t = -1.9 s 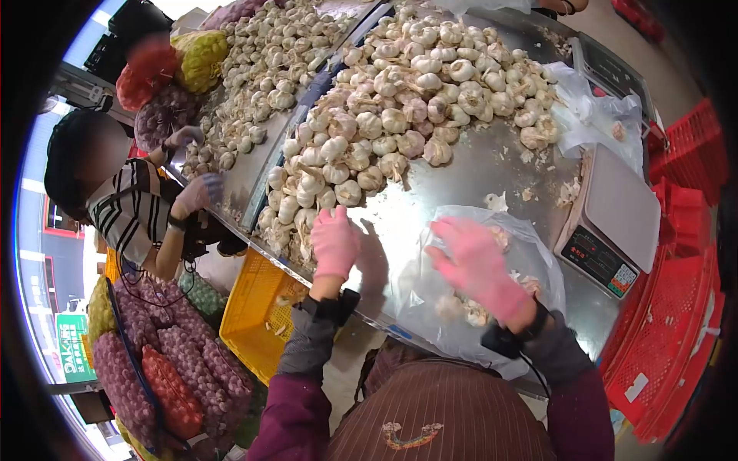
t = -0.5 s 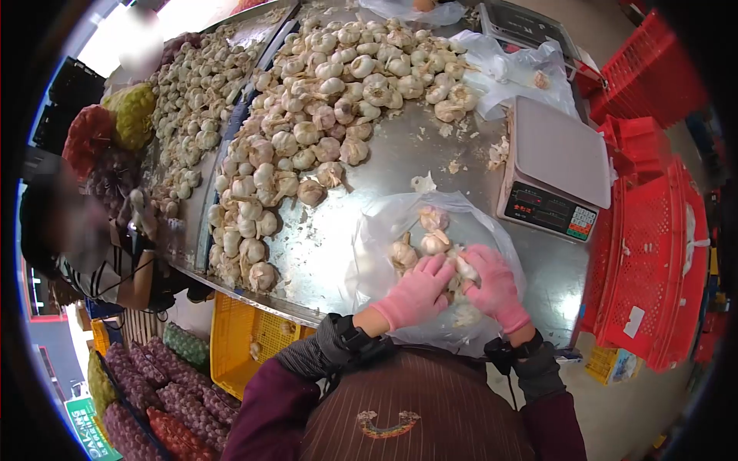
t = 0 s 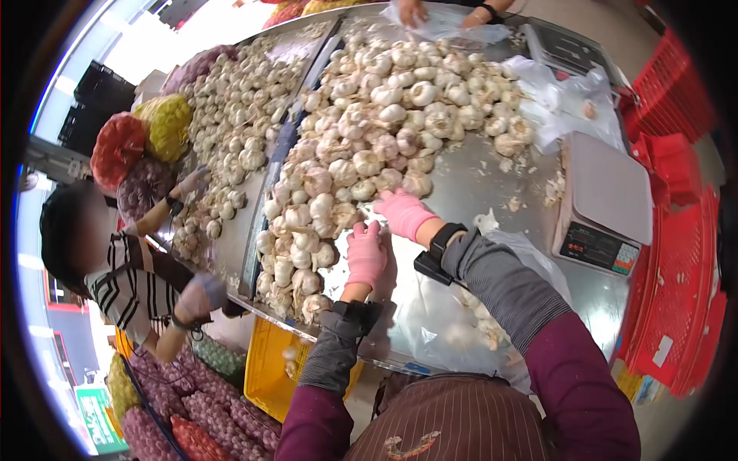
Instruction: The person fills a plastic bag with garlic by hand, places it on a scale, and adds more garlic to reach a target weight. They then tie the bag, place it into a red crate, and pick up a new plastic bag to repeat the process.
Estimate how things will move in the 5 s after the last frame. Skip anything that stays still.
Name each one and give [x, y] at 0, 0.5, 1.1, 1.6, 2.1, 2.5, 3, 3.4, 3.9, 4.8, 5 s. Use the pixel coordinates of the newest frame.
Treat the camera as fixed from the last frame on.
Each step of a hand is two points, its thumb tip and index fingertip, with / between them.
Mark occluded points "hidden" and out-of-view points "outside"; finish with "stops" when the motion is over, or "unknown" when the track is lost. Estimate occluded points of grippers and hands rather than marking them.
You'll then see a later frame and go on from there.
garlic bulb: [367, 230] [394, 273] [479, 336] hidden hidden hidden hidden hidden hidden hidden hidden
garlic bulb: [386, 203] [433, 260] hidden hidden hidden hidden hidden hidden hidden hidden hidden
garlic bulb: hidden hidden hidden [302, 285] [291, 307] [388, 346] hidden hidden hidden hidden hidden
garlic bulb: hidden hidden hidden [317, 260] [341, 292] [445, 334] hidden hidden hidden hidden hidden
garlic bulb: hidden hidden hidden hidden hidden hidden hidden hidden [264, 292] [317, 345] [438, 351]
garlic bulb: [316, 308] [316, 308] [316, 308] [316, 308] [316, 308] [316, 308] [316, 308] [316, 308] [315, 312] [375, 326] [466, 316]
left hand: [379, 246]/[376, 229] [383, 253]/[401, 260] [466, 364]/[471, 346] [305, 292]/[301, 284] [277, 312]/[292, 282] [374, 345]/[387, 321] [502, 340]/[507, 320] [489, 354]/[501, 330] [277, 299]/[273, 293] [295, 330]/[312, 328] [437, 331]/[444, 331]
right hand: [391, 221]/[382, 210] [437, 239]/[409, 253] [527, 319]/[499, 314] [319, 272]/[309, 265] [334, 273]/[322, 287] [440, 312]/[428, 310] [509, 336]/[507, 310] [510, 320]/[510, 285] [325, 330]/[303, 326] [355, 310]/[341, 324] [457, 320]/[446, 313]

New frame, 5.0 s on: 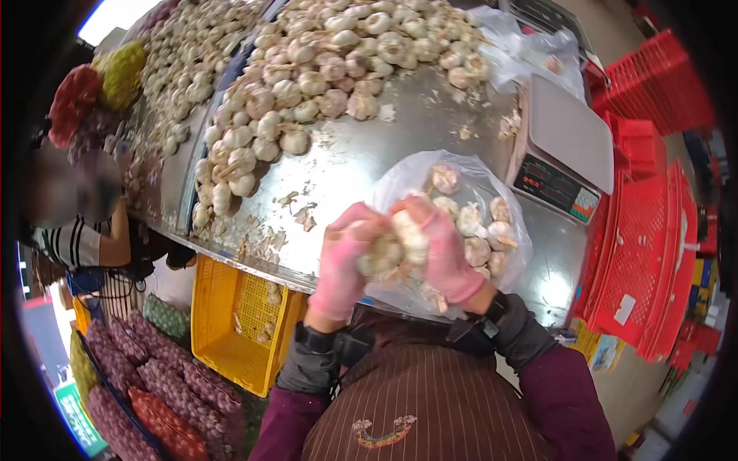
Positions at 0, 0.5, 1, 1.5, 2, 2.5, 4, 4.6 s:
garlic bulb: hidden hidden [303, 138] [321, 151] [462, 213] hidden hidden hidden
garlic bulb: hidden [387, 105] [369, 97] [364, 117] [513, 227] hidden hidden hidden
garlic bulb: hidden hidden hidden hidden hidden hidden [298, 203] [415, 206]
garlic bulb: hidden hidden hidden hidden hidden hidden [336, 162] [487, 219]
left hand: [375, 226]/[385, 230] [446, 278]/[436, 238] [325, 138]/[308, 124] [310, 137]/[333, 131] [464, 197]/[476, 195] [332, 176]/[323, 155] [310, 180]/[304, 172] [418, 176]/[440, 181]
right hand: [401, 224]/[388, 219] [447, 248]/[444, 223] [376, 122]/[364, 108] [362, 109]/[345, 120] [511, 217]/[492, 220] [452, 243]/[456, 214] [334, 180]/[334, 157] [504, 191]/[475, 193]

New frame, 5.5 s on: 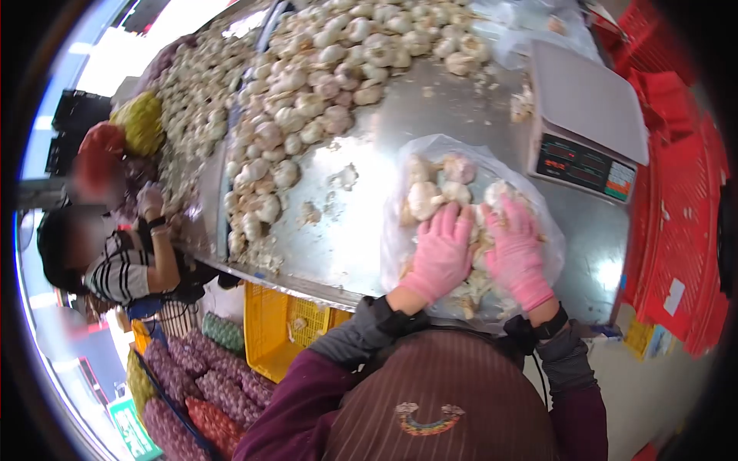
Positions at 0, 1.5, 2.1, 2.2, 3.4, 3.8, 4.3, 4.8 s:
garlic bulb: hidden hidden hidden hidden hidden hidden [272, 211] [307, 237]
left hand: [474, 245]/[471, 211] [279, 234]/[294, 217] [473, 256]/[473, 229] [473, 242]/[462, 211] [461, 282]/[447, 268] [455, 258]/[443, 256] [243, 202]/[232, 208] [281, 204]/[283, 191]
right hand: [488, 249]/[486, 208] [333, 191]/[314, 221] [462, 244]/[466, 213] [456, 244]/[459, 209] [469, 212]/[471, 202] [475, 244]/[480, 229] [351, 155]/[350, 144] [312, 245]/[297, 227]

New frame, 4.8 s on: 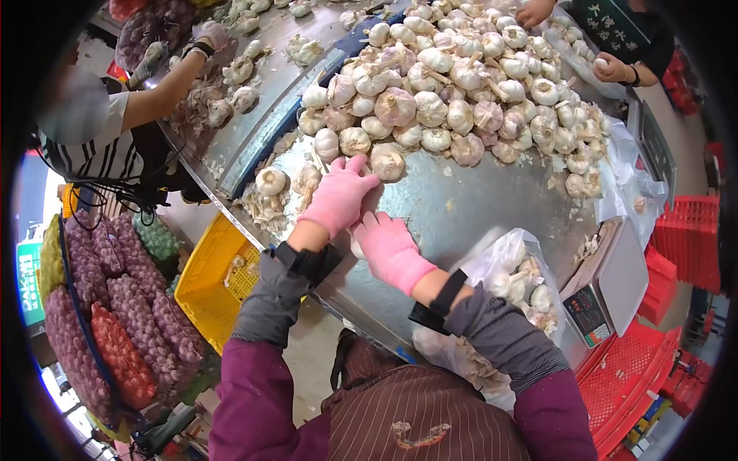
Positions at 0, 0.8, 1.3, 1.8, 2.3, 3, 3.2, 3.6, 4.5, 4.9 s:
translucent plastic bag of garlic: [496, 311] [496, 311] [496, 311] [496, 311] [496, 311] [496, 311] [496, 311] [496, 311] [502, 325] [554, 377]
garlic bulb: [349, 171] [410, 280] [544, 344] hidden hidden hidden hidden hidden hidden hidden
garlic bulb: [363, 243] [448, 297] [536, 357] [500, 347] hidden hidden hidden hidden hidden hidden
garlic bulb: hidden [310, 182] [310, 182] [310, 182] [309, 183] [405, 281] [464, 323] hidden hidden hidden
garlic bulb: hidden [314, 215] [314, 215] [314, 215] [413, 249] [437, 274] [472, 311] hidden hidden hidden
left hand: [362, 194]/[375, 182] [413, 309]/[416, 245] [550, 356]/[551, 330] [494, 329]/[507, 304] [336, 207]/[315, 189] [416, 289]/[434, 269] [486, 318]/[499, 323] [529, 370]/[544, 352] [465, 294]/[458, 283] [519, 337]/[519, 340]
right hand: [370, 260]/[360, 228] [485, 285]/[425, 286] [561, 354]/[539, 347] [499, 355]/[523, 327] [442, 317]/[446, 298] [458, 332]/[462, 284] [498, 387]/[520, 343] [508, 383]/[532, 363] [543, 351]/[550, 346] [608, 377]/[606, 371]

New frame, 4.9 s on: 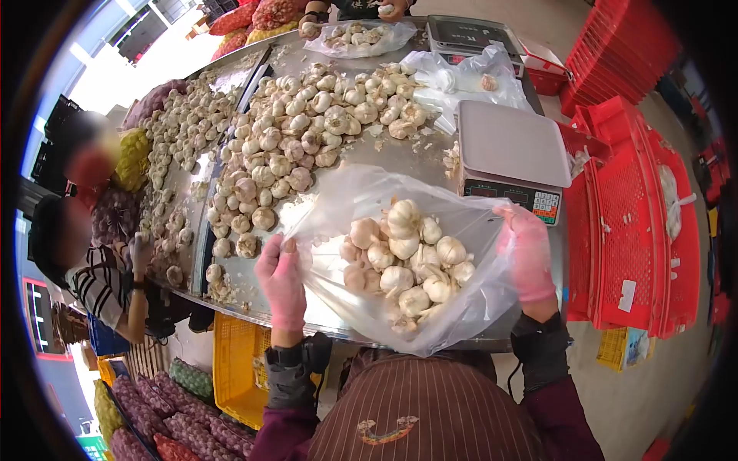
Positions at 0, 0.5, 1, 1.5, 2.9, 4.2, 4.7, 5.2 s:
translucent plastic bag of garlic: [404, 259] [419, 259] [418, 246] [418, 246] [418, 246] [418, 246] [418, 246] [400, 240]
garlic bulb: [316, 208] [316, 208] [312, 192] [277, 236] hidden hidden hidden hidden
garlic bulb: hidden [237, 223] [237, 223] [237, 223] [235, 220] [419, 251] hidden hidden
garlic bulb: [264, 218] [264, 218] [264, 218] [264, 218] [294, 232] [443, 263] hidden hidden
left hand: [294, 243]/[299, 245] [324, 279]/[327, 282] [264, 251]/[258, 241] [230, 261]/[238, 240] [247, 220]/[231, 213] [420, 273]/[427, 247] [405, 269]/[411, 227] [331, 201]/[337, 196]
right hand: [507, 216]/[496, 214] [494, 218]/[488, 219] [309, 206]/[302, 195] [269, 225]/[255, 226] [301, 246]/[287, 237] [436, 268]/[445, 248] [415, 266]/[425, 236] [482, 219]/[474, 222]

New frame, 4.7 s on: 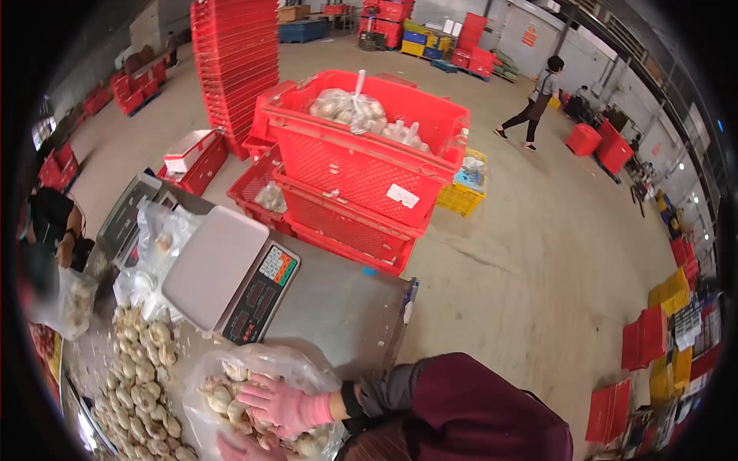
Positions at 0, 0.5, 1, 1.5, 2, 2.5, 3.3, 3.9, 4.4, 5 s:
translucent plastic bag of garlic: [263, 403] [251, 424] [265, 439] [259, 429] [255, 436] stops
garlic bulb: hidden hidden hidden outside outside outside [277, 412] hidden hidden hidden
garlic bulb: hidden hidden hidden outside outside outside outside outside [231, 440] hidden
left hand: [277, 433]/[238, 419] [203, 460]/[200, 453] outside outside outside unknown
right hand: [274, 427]/[249, 410] [242, 366]/[245, 372] [254, 370]/[248, 370] [255, 377]/[248, 369] outside outside [266, 438]/[255, 432] [208, 459]/outside [236, 404]/[229, 415] [294, 422]/[268, 406]

